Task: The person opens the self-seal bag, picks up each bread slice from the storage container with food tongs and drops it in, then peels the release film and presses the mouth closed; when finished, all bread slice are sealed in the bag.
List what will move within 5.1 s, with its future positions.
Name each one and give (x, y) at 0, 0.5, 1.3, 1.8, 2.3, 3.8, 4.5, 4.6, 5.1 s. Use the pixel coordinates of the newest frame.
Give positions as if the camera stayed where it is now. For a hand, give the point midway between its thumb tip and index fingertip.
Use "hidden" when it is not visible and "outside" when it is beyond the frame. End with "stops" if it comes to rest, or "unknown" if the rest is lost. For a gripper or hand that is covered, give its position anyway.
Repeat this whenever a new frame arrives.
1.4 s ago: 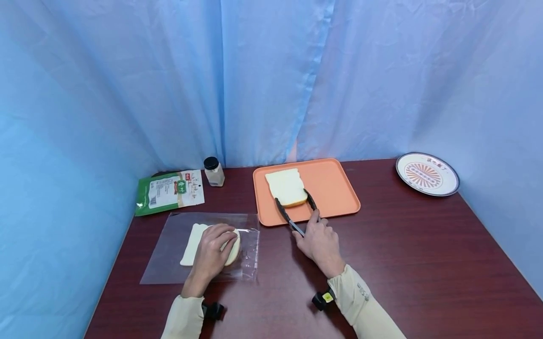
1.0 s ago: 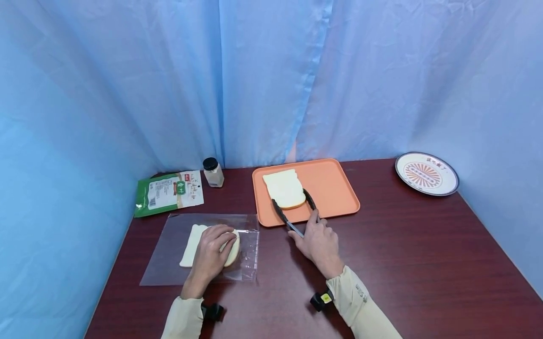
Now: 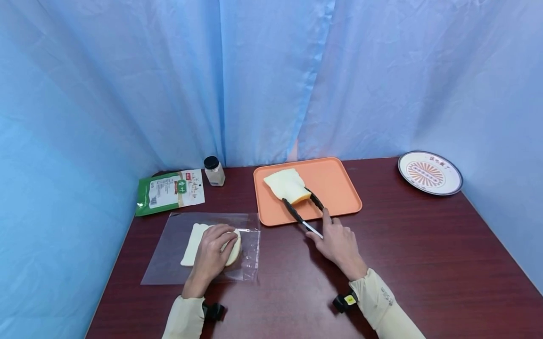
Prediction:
black-tipped metal food tongs: (318, 225) (330, 228) (343, 249) (339, 261) (333, 264) (298, 255) (282, 252) (280, 251) (271, 249)
white bread slice: (287, 186) (295, 188) (296, 209) (287, 228) (277, 241) (246, 246) (231, 245) (229, 245) (220, 243)
right hand: (320, 222) (333, 225) (343, 247) (340, 259) (336, 264) (302, 256) (286, 252) (284, 251) (276, 248)

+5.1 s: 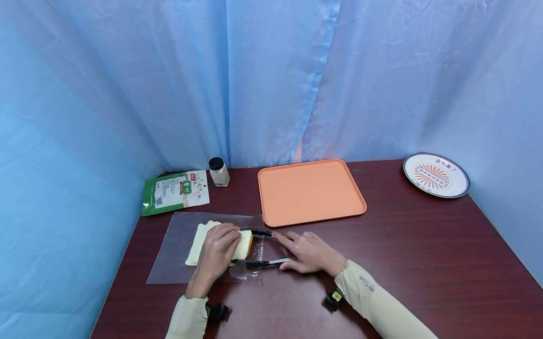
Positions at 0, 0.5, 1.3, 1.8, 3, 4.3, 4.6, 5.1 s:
black-tipped metal food tongs: (275, 250) (269, 247) (262, 246) (262, 245) (270, 245) (347, 229) (371, 226) (412, 229)
white bread slice: (225, 243) (220, 243) (213, 242) stops
right hand: (280, 249) (274, 247) (266, 245) (266, 245) (274, 244) (350, 230) (375, 226) (413, 227)

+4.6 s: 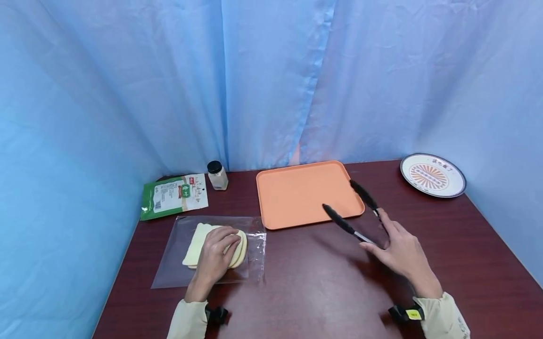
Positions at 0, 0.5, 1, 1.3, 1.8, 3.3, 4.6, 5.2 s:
black-tipped metal food tongs: (369, 226) (409, 228) (415, 231) (414, 231) (417, 236) stops
left hand: (246, 239) (246, 238) (245, 238) (246, 238) (246, 238) (255, 210) (264, 217) (264, 217)
right hand: (373, 226) (411, 227) (416, 228) (416, 228) (416, 218) (286, 205) (270, 215) (271, 215)

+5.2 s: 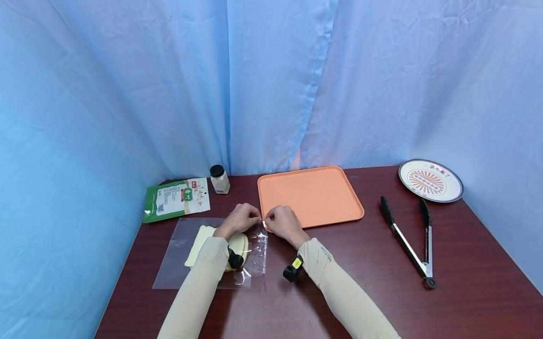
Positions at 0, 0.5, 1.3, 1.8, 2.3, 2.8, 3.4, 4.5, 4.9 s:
thin clear release film strip: (264, 251) (263, 251) (262, 250) (263, 248) (265, 244) (271, 248) (281, 250) (303, 252) (309, 252)
right hand: (272, 218) (274, 218) (280, 223) (287, 226) (297, 229) (307, 233) (318, 239) (344, 240) (349, 238)

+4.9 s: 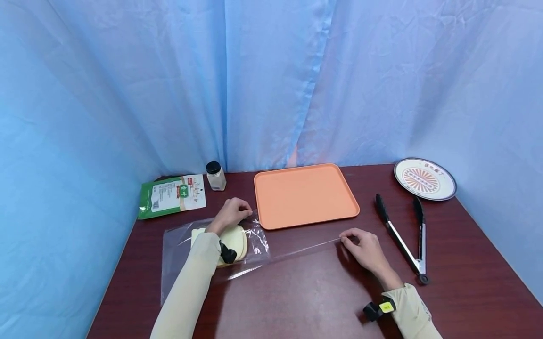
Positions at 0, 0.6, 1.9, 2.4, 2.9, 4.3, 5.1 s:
white bread slice: (218, 245) (218, 245) (218, 245) (218, 245) (218, 245) (207, 260) (206, 263)
white bread slice: hidden hidden (222, 251) (222, 251) (222, 251) (210, 263) (209, 267)
clear self-seal plastic bag: (214, 251) (215, 252) (215, 251) (216, 252) (216, 253) (205, 271) (206, 273)
thin clear release film strip: (305, 249) (319, 247) (319, 239) stops
left hand: (256, 212) (256, 212) (248, 210) (240, 212) (234, 215) (193, 237) (192, 238)
right hand: (345, 236) (355, 235) (354, 229) (298, 266) (249, 283) (252, 249) (243, 236)

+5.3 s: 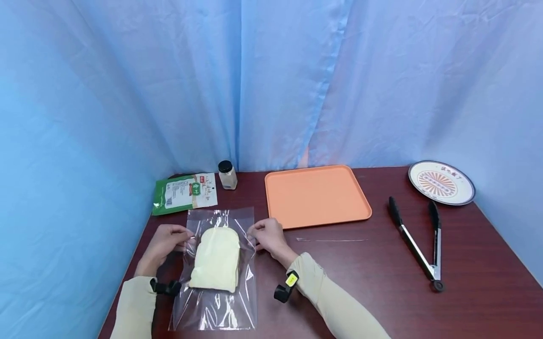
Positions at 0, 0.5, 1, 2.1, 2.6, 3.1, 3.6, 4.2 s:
white bread slice: (216, 259) (211, 241) (218, 256) (221, 316) (225, 288) (225, 280) stops
white bread slice: (217, 263) (208, 227) (215, 244) (223, 309) (227, 290) hidden hidden hidden
clear self-seal plastic bag: (216, 266) (212, 241) (215, 248) (220, 295) (226, 276) (227, 271) stops
left hand: (197, 232) (172, 229) (171, 238) (187, 267) (207, 241) (210, 226) (208, 224) (206, 223)
right hand: (254, 230) (250, 219) (254, 226) (262, 262) (264, 237) (262, 225) (265, 219) (266, 219)

